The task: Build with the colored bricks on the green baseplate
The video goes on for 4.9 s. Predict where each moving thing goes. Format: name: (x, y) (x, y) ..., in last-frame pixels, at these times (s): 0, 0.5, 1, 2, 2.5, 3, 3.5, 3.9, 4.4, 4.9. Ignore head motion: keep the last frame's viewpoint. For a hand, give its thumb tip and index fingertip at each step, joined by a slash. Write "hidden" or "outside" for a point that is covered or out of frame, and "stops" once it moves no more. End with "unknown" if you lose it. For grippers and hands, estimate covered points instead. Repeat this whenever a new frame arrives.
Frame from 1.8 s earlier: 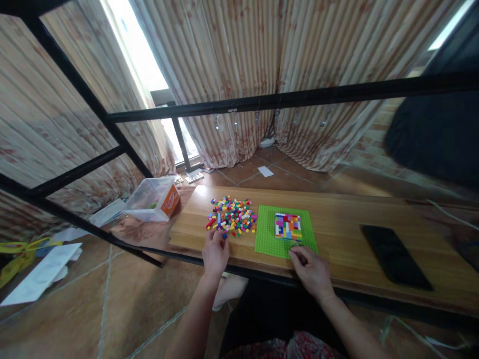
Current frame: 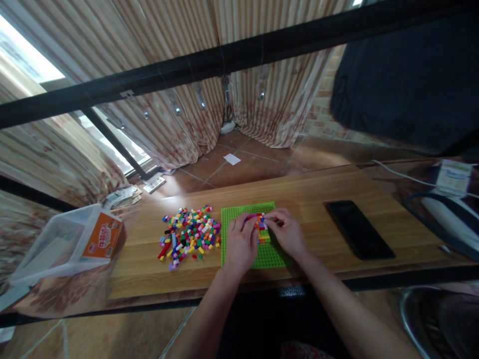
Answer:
small yellow brick: hidden hidden hidden hidden (201, 259) (198, 262) (193, 265) (215, 280) (243, 274) (266, 216)
left hand: (256, 231)/(260, 220) (260, 233)/(265, 222) (260, 234)/(265, 221) (187, 277)/(186, 265) (179, 269)/(174, 258) (179, 270)/(175, 258) (183, 275)/(184, 265) (212, 281)/(219, 288) (241, 273)/(247, 282) (240, 257)/(243, 261)
right hand: (266, 219)/(264, 220) (266, 216)/(265, 217) (265, 217)/(265, 217) (243, 273)/(240, 269) (255, 256)/(257, 250) (204, 257)/(202, 254) (195, 266)/(197, 269) (215, 285)/(215, 286) (244, 277)/(246, 284) (269, 218)/(265, 219)

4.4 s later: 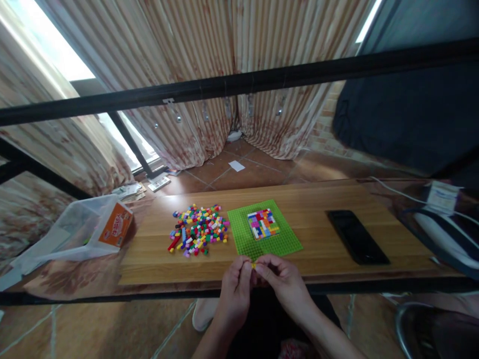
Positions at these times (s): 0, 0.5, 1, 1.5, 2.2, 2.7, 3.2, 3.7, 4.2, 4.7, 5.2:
small yellow brick: (253, 265) (274, 217) (268, 216) (268, 214) (272, 220) (243, 252) (276, 217) (270, 216) (272, 214) (269, 214) hidden
left hand: (252, 264)/(255, 274) (248, 253)/(250, 257) (249, 255)/(251, 259) (249, 255)/(251, 259) (245, 252)/(249, 256) (242, 251)/(246, 259) (257, 267)/(257, 252) (256, 265)/(260, 259) (255, 264)/(260, 259) (256, 264)/(260, 259) (249, 260)/(256, 257)
right hand: (256, 266)/(256, 274) (276, 218)/(273, 220) (270, 217)/(267, 218) (268, 214)/(269, 216) (270, 224)/(269, 225) (245, 256)/(241, 252) (276, 219)/(276, 220) (269, 216)/(271, 218) (272, 213)/(273, 219) (268, 214)/(271, 218) (278, 212)/(272, 216)

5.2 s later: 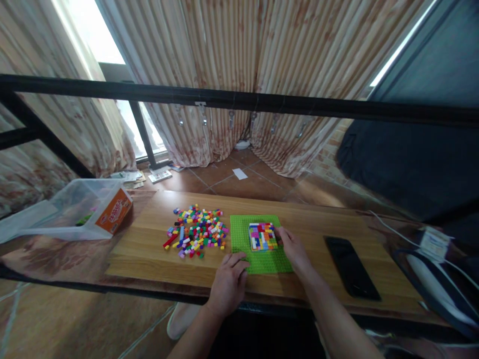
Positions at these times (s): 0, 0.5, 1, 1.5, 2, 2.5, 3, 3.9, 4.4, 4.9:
small yellow brick: (222, 248) (222, 248) (221, 246) (279, 239) (278, 235) (277, 233) (275, 233) hidden hidden hidden
left hand: (245, 271)/(252, 269) (248, 277)/(254, 269) (247, 277)/(250, 267) (245, 275)/(253, 267) (246, 273)/(253, 267) (245, 274)/(253, 266) (245, 275)/(253, 267) (251, 279)/(253, 271) stops
right hand: (280, 227)/(272, 230) (240, 247)/(234, 246) (224, 251)/(221, 253) (279, 239)/(277, 239) (278, 234)/(277, 233) (277, 233)/(278, 232) (276, 233)/(278, 233) (222, 231)/(218, 231) (223, 230)/(220, 230) (216, 231)/(217, 233)

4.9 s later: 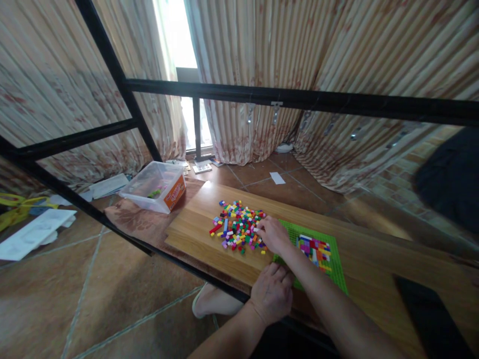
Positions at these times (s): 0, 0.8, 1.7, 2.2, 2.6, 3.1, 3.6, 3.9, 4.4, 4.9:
small white brick: (256, 230) (334, 256) (326, 253) (326, 254) (324, 250) (324, 249) hidden hidden hidden hidden
small yellow brick: (263, 252) (263, 252) (263, 252) (263, 252) (263, 252) (263, 252) (263, 252) (263, 251) (291, 259) (325, 270)
right hand: (257, 229)/(258, 231) (340, 258)/(334, 258) (333, 253)/(328, 258) (328, 255)/(321, 256) (328, 250)/(325, 251) (322, 248)/(324, 255) (322, 246)/(321, 250) (268, 253)/(263, 252) (266, 252)/(260, 254) (327, 274)/(321, 272)

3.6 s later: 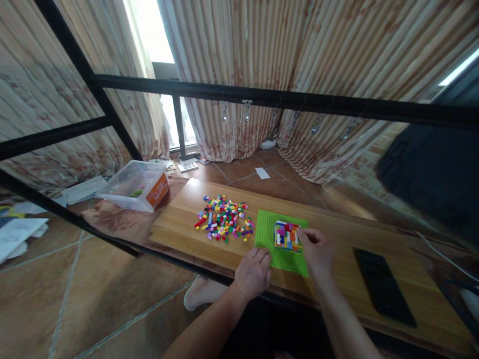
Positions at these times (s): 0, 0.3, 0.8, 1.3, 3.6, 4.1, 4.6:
small yellow brick: (245, 239) (246, 239) (270, 244) (298, 249) hidden hidden hidden
right hand: (295, 229)/(295, 233) (249, 241)/(245, 240) (248, 240)/(243, 242) (298, 252)/(295, 252) unknown

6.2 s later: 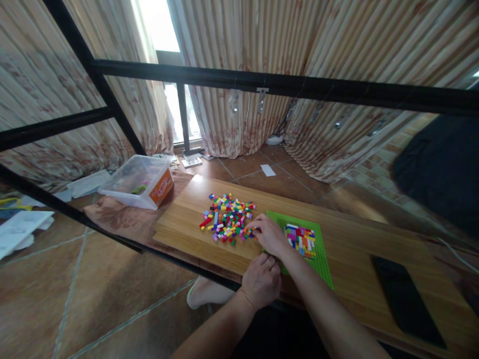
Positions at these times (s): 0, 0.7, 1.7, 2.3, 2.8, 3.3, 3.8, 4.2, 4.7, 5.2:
small orange brick: hidden hidden (248, 240) (247, 243) (272, 260) (310, 249) (306, 247) (308, 241) (310, 240) (295, 309)
left hand: (279, 275)/(282, 269) (252, 255)/(257, 250) (245, 242)/(243, 246) (249, 244)/(247, 245) (274, 262)/(269, 260) (256, 250)/(256, 249) (256, 250)/(255, 251) (253, 249)/(254, 247) (258, 251)/(254, 247) (300, 316)/(288, 304)
right hand: (254, 230)/(246, 228) (248, 233)/(245, 233) (249, 237)/(248, 235) (248, 243)/(245, 245) (276, 259)/(273, 266) (312, 247)/(308, 250) (306, 246)/(307, 247) (308, 241)/(308, 244) (309, 241)/(309, 245) (296, 317)/(291, 315)

